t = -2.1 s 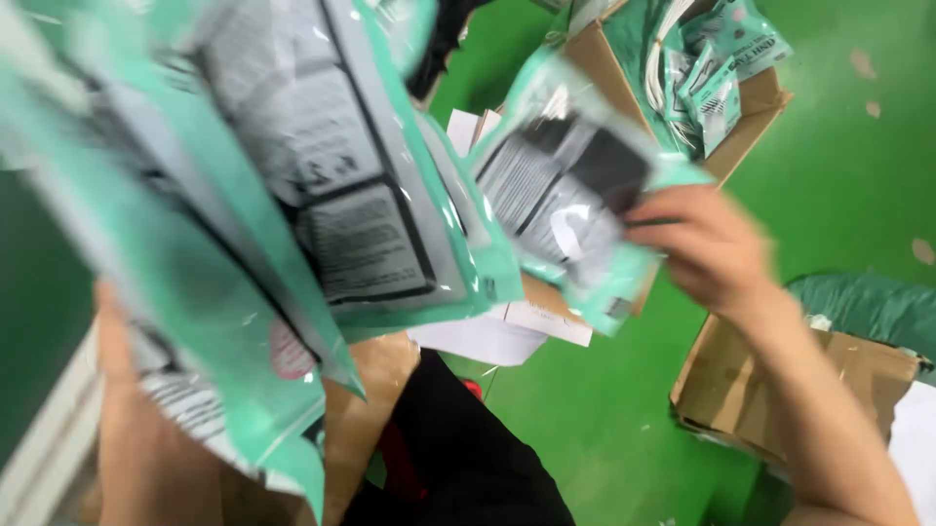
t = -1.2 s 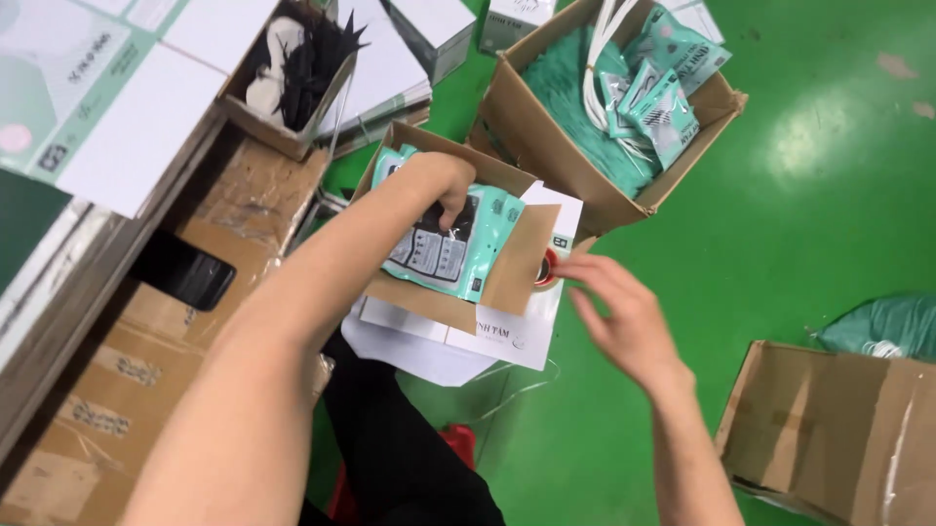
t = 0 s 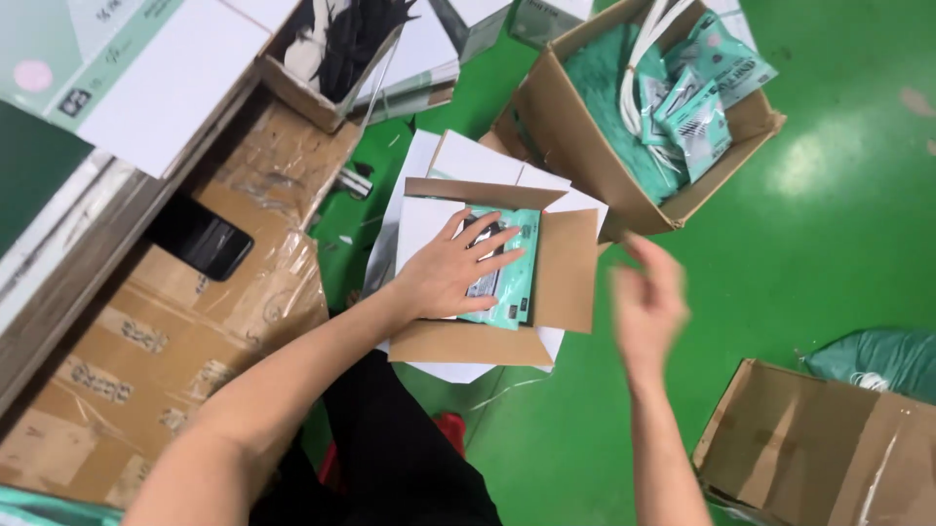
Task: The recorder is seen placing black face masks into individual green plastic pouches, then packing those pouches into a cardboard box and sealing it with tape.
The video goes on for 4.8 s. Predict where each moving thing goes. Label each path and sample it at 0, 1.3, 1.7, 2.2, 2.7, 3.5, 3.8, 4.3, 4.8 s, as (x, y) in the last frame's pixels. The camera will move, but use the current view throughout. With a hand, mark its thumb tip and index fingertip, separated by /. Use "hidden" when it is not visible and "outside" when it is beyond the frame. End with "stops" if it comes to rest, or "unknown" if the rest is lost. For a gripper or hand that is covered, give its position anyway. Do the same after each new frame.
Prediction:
white printed cardboard box: (483, 270) (477, 255) (464, 255) (458, 246) (453, 233) (428, 246) (449, 240) (446, 228) (426, 231)
red tape dispenser: (552, 253) (552, 253) (552, 253) (552, 253) (603, 199) (489, 243) (454, 237) (589, 245) (545, 249)
black fabric scrap: hidden hidden outside (429, 235) stops
left hand: (501, 297)/(522, 237) (436, 270)/(423, 217) (427, 265)/(412, 220) (412, 253)/(405, 216) (408, 237)/(410, 218) (374, 210)/(376, 221) (379, 234)/(352, 212) (432, 268)/(392, 167) (524, 290)/(518, 279)
right hand: (612, 274)/(624, 241) (469, 66)/(468, 61) outside (534, 195)/(539, 186) (653, 193)/(619, 188) (529, 231)/(534, 239) (488, 221)/(502, 231) (605, 242)/(613, 237) (539, 270)/(555, 255)

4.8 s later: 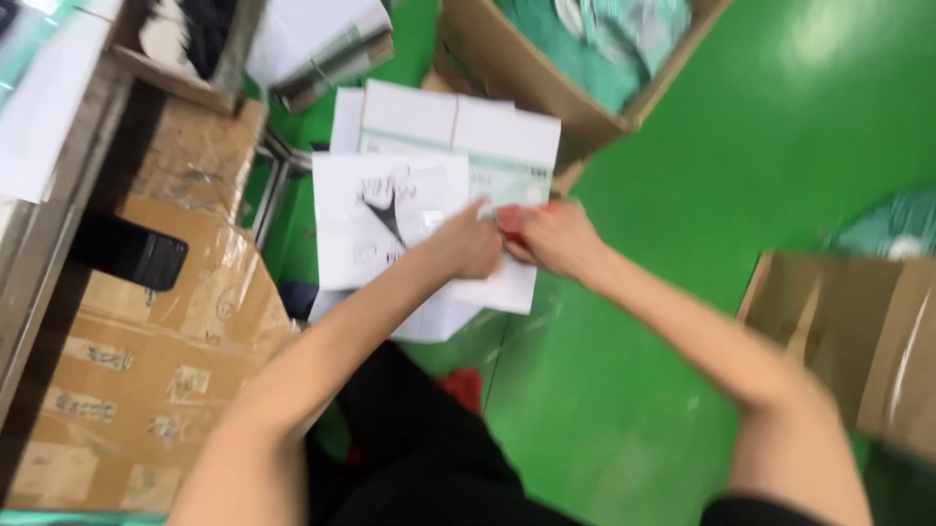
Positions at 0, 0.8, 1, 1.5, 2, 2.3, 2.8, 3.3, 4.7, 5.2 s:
red tape dispenser: (512, 222) (515, 215) (506, 236) (471, 178) (478, 206) (478, 206) hidden hidden (512, 187) (407, 194)
white printed cardboard box: (475, 146) (455, 238) (453, 229) (233, 170) (442, 174) (451, 197) (433, 177) (437, 211) (427, 204) (417, 221)
left hand: (497, 266)/(492, 256) (376, 195)/(362, 173) (380, 201)/(369, 189) (297, 291)/(253, 279) (447, 346)/(451, 288) (406, 84)/(385, 75) (336, 178)/(328, 152) (386, 313)/(384, 264) (378, 222)/(360, 190) (272, 191)/(276, 209)
right hand: (509, 244)/(525, 227) (555, 224)/(533, 219) (543, 240)/(520, 246) (460, 218)/(481, 196) (472, 289)/(463, 217) (473, 290)/(472, 226) (515, 169)/(509, 147) (469, 168)/(508, 102) (559, 157)/(547, 178) (437, 162)/(446, 177)

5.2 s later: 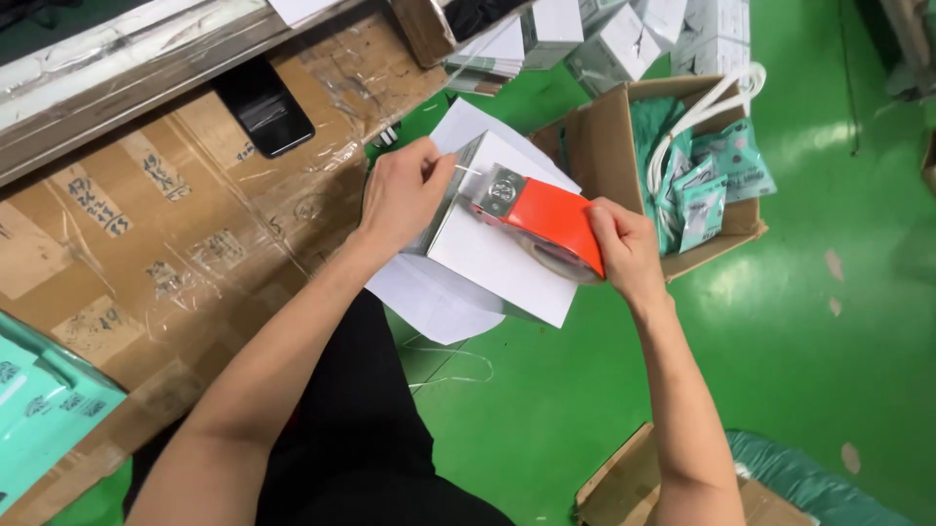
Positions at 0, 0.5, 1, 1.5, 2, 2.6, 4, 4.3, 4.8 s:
red tape dispenser: (544, 219) (533, 214) (639, 309) (565, 244) (575, 232) (587, 257) stops
white printed cardboard box: (505, 241) (494, 235) (532, 210) (520, 208) (517, 212) (536, 147) (525, 265) stops
stack of black face masks: hidden hidden hidden hidden hidden hidden (335, 253) (214, 228) outside
left hand: (454, 160)/(439, 173) (455, 216)/(439, 116) (467, 241)/(494, 140) (572, 278)/(558, 256) (438, 132)/(443, 123) (422, 133)/(426, 117) (252, 245)/(269, 217) (218, 298)/(164, 246) outside
right hand: (599, 211)/(586, 223) (584, 196)/(581, 214) (678, 300)/(667, 299) (549, 247)/(568, 256) (556, 228)/(571, 210) (558, 253)/(574, 227) (296, 243)/(285, 170) (247, 277)/(226, 209) outside

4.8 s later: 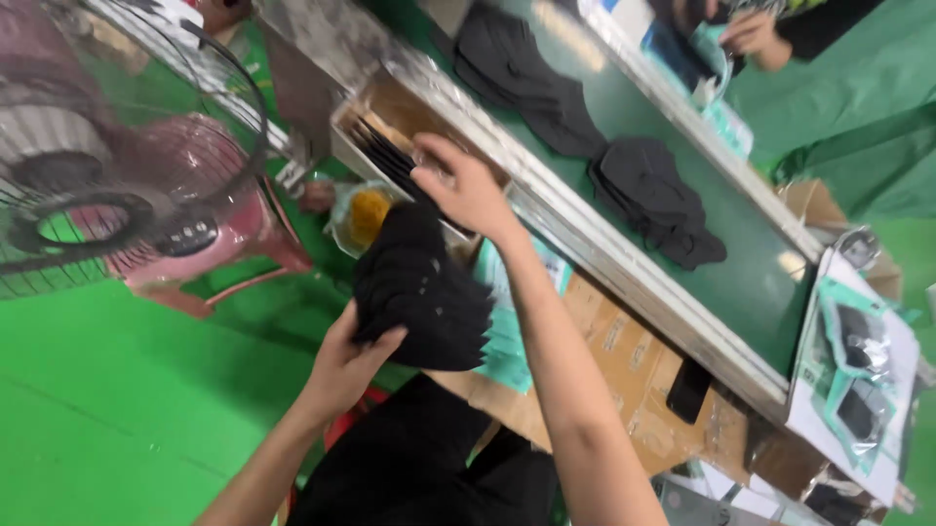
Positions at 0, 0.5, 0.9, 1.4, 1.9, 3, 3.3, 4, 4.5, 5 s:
stack of black face masks: (420, 292) (536, 246) (619, 390) (632, 417) (619, 399) (584, 391) (608, 373) (615, 410) (622, 440) (609, 415)
green plastic pouch: (519, 300) (519, 300) (519, 300) (519, 300) (519, 300) (602, 309) (580, 323) (607, 408) (614, 440) (599, 410)
left hand: (401, 333)/(397, 291) (509, 288)/(504, 244) (594, 410)/(620, 337) (611, 431)/(637, 360) (574, 380)/(598, 352) (599, 381)/(605, 363) (595, 376)/(583, 358) (658, 421)/(676, 400) (646, 388)/(644, 388) (618, 428)/(618, 400)
right hand: (427, 176)/(426, 145) (609, 286)/(592, 278) (596, 406)/(665, 383) (621, 426)/(695, 404) (624, 419)/(641, 405) (608, 382)/(617, 374) (620, 386)/(647, 382) (638, 432)/(652, 424) (685, 445)/(685, 445) (774, 369)/(827, 356)

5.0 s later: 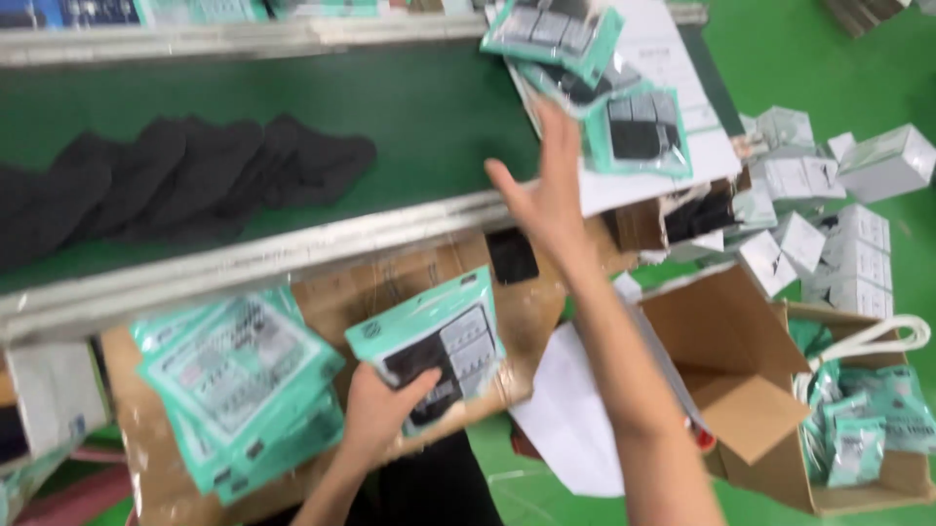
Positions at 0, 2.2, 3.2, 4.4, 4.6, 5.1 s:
stack of black face masks: hidden (307, 246) (411, 293) (426, 296) (423, 292) (435, 311)
left hand: (439, 376)/(423, 346) (265, 287)/(281, 245) (402, 300)/(389, 284) (431, 334)/(390, 254) (426, 353)/(383, 261) (431, 349)/(390, 268)
right hand: (508, 170)/(521, 116) (650, 309)/(668, 265) (437, 290)/(447, 256) (433, 333)/(475, 242) (440, 322)/(461, 261) (426, 338)/(459, 254)

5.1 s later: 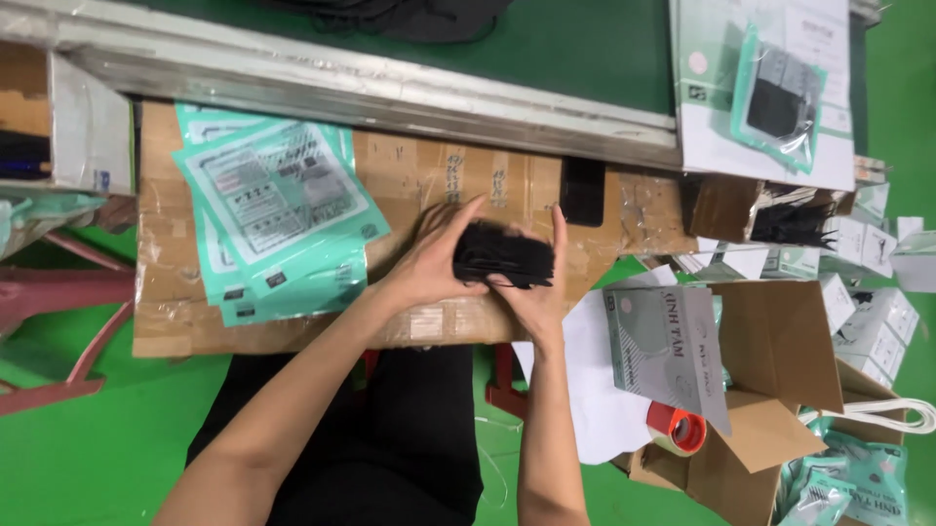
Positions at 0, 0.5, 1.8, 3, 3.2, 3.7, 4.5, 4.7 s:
stack of black face masks: (505, 256) (503, 232) (463, 244) (462, 297) (458, 295) (498, 296) (586, 231) hidden
green plastic pouch: (281, 194) (281, 194) (418, 176) (499, 278) (498, 275) (542, 281) (667, 199) (667, 199)
stack of black face masks: hidden hidden outside outside outside outside (629, 33) (553, 213)
left hand: (483, 290)/(482, 193) (462, 251)/(460, 195) (434, 253)/(429, 236) (441, 224)/(443, 223) (434, 221)/(441, 209) (522, 246)/(519, 230) (566, 84)/(590, 11) (508, 232)/(513, 155)
right hand: (483, 277)/(551, 209) (520, 251)/(536, 228) (490, 242)/(516, 225) (561, 251)/(555, 259) (557, 254)/(550, 258) (550, 259)/(553, 245) (663, 114)/(728, 62) (536, 241)/(617, 166)

